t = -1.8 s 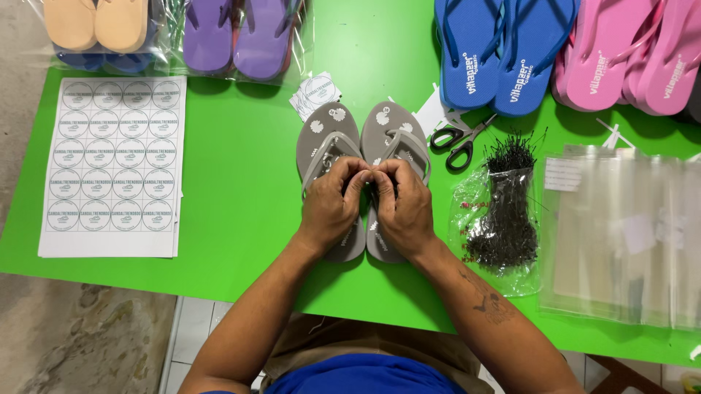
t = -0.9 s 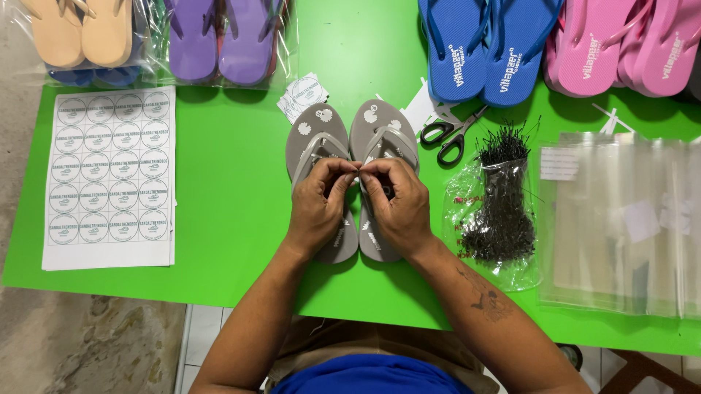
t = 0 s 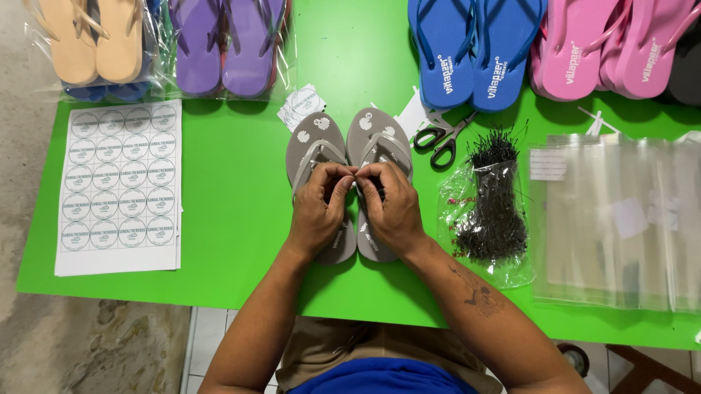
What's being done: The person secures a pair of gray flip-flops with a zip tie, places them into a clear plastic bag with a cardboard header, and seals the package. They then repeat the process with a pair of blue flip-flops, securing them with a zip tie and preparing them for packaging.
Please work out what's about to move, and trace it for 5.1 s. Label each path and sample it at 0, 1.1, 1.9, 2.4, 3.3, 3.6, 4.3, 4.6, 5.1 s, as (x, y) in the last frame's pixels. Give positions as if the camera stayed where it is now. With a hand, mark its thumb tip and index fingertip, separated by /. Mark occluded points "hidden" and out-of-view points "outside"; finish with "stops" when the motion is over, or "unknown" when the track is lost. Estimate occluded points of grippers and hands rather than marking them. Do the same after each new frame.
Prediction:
gray Daisy flip-flop: (321, 186) (319, 186) (318, 187) (282, 192) (315, 174) (318, 167) stops
gray Daisy flip-flop: (379, 184) (378, 184) (378, 185) (362, 187) (383, 165) (381, 164) stops
left hand: (349, 178)/(348, 171) (345, 177)/(346, 172) (342, 176)/(337, 172) (268, 166)/(258, 160) (292, 159)/(287, 152) (298, 156)/(291, 146) (293, 167)/(294, 146) (293, 167)/(295, 146) (301, 166)/(293, 145)
right hand: (360, 177)/(363, 174) (359, 177)/(362, 173) (359, 180)/(364, 174) (381, 170)/(410, 145) (408, 154)/(411, 143) (403, 160)/(411, 143) (402, 157)/(407, 145) (400, 158)/(407, 144) (397, 159)/(407, 147)

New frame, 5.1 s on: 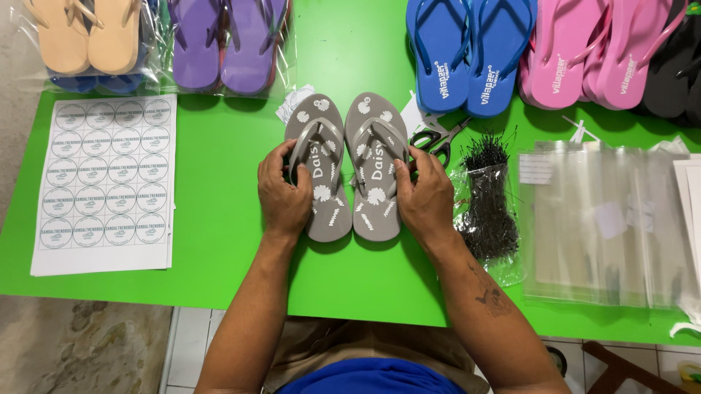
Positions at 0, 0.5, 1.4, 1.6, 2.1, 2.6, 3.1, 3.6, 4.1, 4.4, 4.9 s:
left hand: (302, 166)/(295, 144) (294, 162)/(290, 141) (310, 161)/(292, 136) (317, 164)/(293, 133) (346, 199)/(346, 182) (360, 204)/(359, 183) (356, 197)/(355, 170) (352, 193)/(352, 172) (356, 194)/(357, 173) stops
right hand: (397, 162)/(407, 150) (408, 159)/(411, 150) (396, 164)/(407, 148) (391, 165)/(406, 145) (376, 181)/(385, 164) (374, 184)/(376, 173) (374, 188)/(378, 173) (581, 146)/(587, 139) (532, 174)/(575, 162) (544, 169)/(570, 153) (518, 172)/(551, 147)

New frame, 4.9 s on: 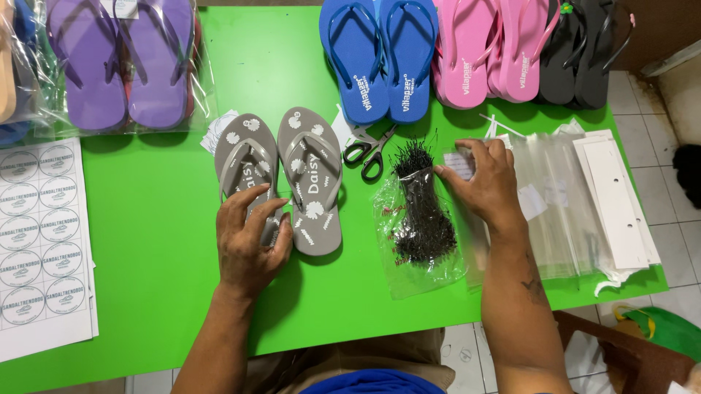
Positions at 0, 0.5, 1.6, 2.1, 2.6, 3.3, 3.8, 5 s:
clear plastic bag with white header: hidden hidden (564, 201) (575, 198) (592, 157) (402, 140) (275, 172) (198, 225)
left hand: (284, 220)/(281, 203) (284, 221)/(282, 204) (338, 237)/(342, 232) (497, 205)/(481, 193) (557, 166)/(606, 135) (275, 151)/(278, 146) (120, 171)/(119, 181) (268, 184)/(248, 162)
right hand: (438, 172)/(461, 145) (454, 167)/(463, 151) (525, 133)/(537, 138) (526, 144)/(538, 144) (598, 143)/(643, 129) (478, 164)/(468, 165) (372, 177)/(362, 185) (299, 222)/(300, 233)

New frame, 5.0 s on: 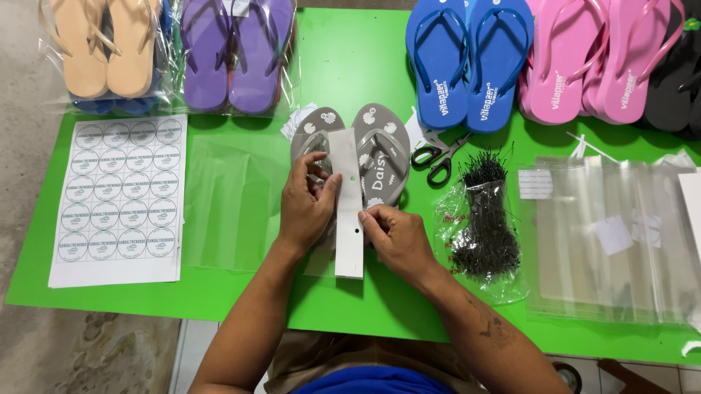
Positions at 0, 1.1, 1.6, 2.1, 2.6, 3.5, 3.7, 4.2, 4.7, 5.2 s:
gray Daisy flip-flop: (319, 178) (319, 178) (319, 178) (328, 175) (324, 175) (374, 208) stops
gray Daisy flip-flop: (379, 175) (379, 175) (379, 177) (396, 166) (377, 175) (415, 228) (421, 231) (420, 239) (419, 246) (415, 248)
clear plastic bag with white header: (274, 205) (255, 208) (261, 210) (258, 214) (265, 205) (285, 211) (283, 212) (281, 214) (279, 217) (275, 218)
left hand: (338, 177)/(324, 155) (302, 180)/(295, 153) (306, 181)/(293, 152) (302, 187)/(307, 156) (357, 183)/(333, 176) (397, 224)/(370, 215) (395, 220)/(372, 215) (400, 232)/(372, 215) (389, 229)/(372, 220) (388, 234)/(371, 220)
right hand: (361, 216)/(360, 227) (400, 197)/(414, 174) (386, 203)/(387, 196) (406, 198)/(409, 185) (383, 208)/(389, 195) (444, 173)/(453, 153) (464, 179)/(479, 166) (460, 178)/(461, 170) (416, 165)/(418, 170) (405, 178)/(411, 191)

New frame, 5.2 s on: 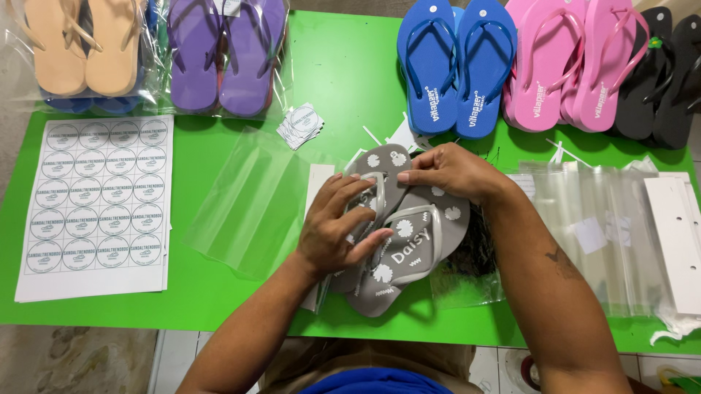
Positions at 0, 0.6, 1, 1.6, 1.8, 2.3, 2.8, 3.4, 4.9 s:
gray Daisy flip-flop: (367, 210) (438, 179) (470, 158) (475, 137) (483, 129) (498, 123) (494, 123) (439, 167) (420, 157)
gray Daisy flip-flop: (410, 247) (461, 236) (475, 223) (471, 200) (473, 195) (481, 189) (478, 191) (444, 223) (410, 212)
clear plastic bag with white header: (271, 219) (275, 213) (273, 223) (281, 220) (284, 221) (295, 215) (284, 196) (284, 213) (268, 219)
left hand: (387, 234)/(369, 220) (261, 171)/(214, 159) (242, 191)/(217, 193) (319, 211)/(298, 186) (345, 218)/(308, 182) (353, 214)/(356, 185) (347, 210)/(355, 171) (348, 205)/(350, 166) (341, 206)/(333, 166)
right hand: (401, 178)/(406, 191) (502, 174)/(492, 175) (537, 167)/(524, 159) (541, 155)/(528, 151) (547, 152)/(534, 149) (561, 152)/(549, 151) (558, 151)/(543, 150) (494, 171)/(485, 175) (473, 162)/(469, 154)

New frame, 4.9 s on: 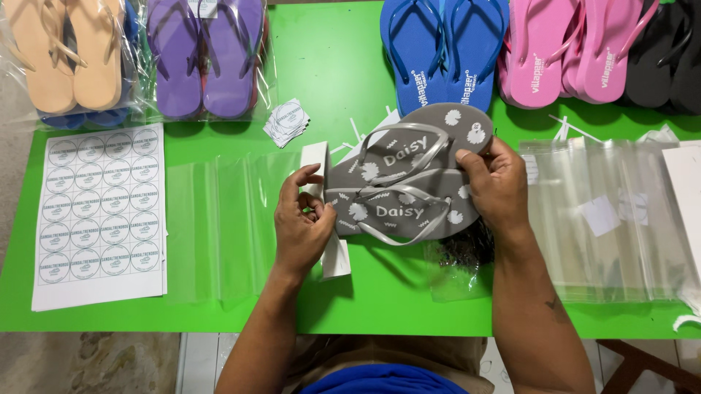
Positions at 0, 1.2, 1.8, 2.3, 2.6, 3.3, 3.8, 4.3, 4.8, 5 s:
gray Daisy flip-flop: (401, 151) (361, 174) (359, 176) (359, 176) (356, 179) (344, 185) stops
gray Daisy flip-flop: (394, 208) (382, 223) (382, 226) (387, 243) (383, 237) (383, 237) (388, 233) (373, 229) (373, 233) (375, 235)
left hand: (328, 206)/(316, 166) (328, 214)/(337, 175) (329, 205)/(327, 177) (329, 205)/(335, 195) (326, 202)/(332, 196) (328, 204)/(336, 189) (325, 204)/(330, 184) (325, 210)/(329, 184) (325, 209)/(326, 178) (332, 215)/(333, 177)
right hand: (461, 152)/(457, 143) (421, 178)/(421, 193) (431, 212)/(462, 202) (439, 224)/(439, 215) (426, 183)/(429, 185) (430, 167)/(444, 170) (435, 218)/(461, 217) (413, 190)/(423, 183) (407, 202)/(411, 180) (410, 203)/(403, 164)

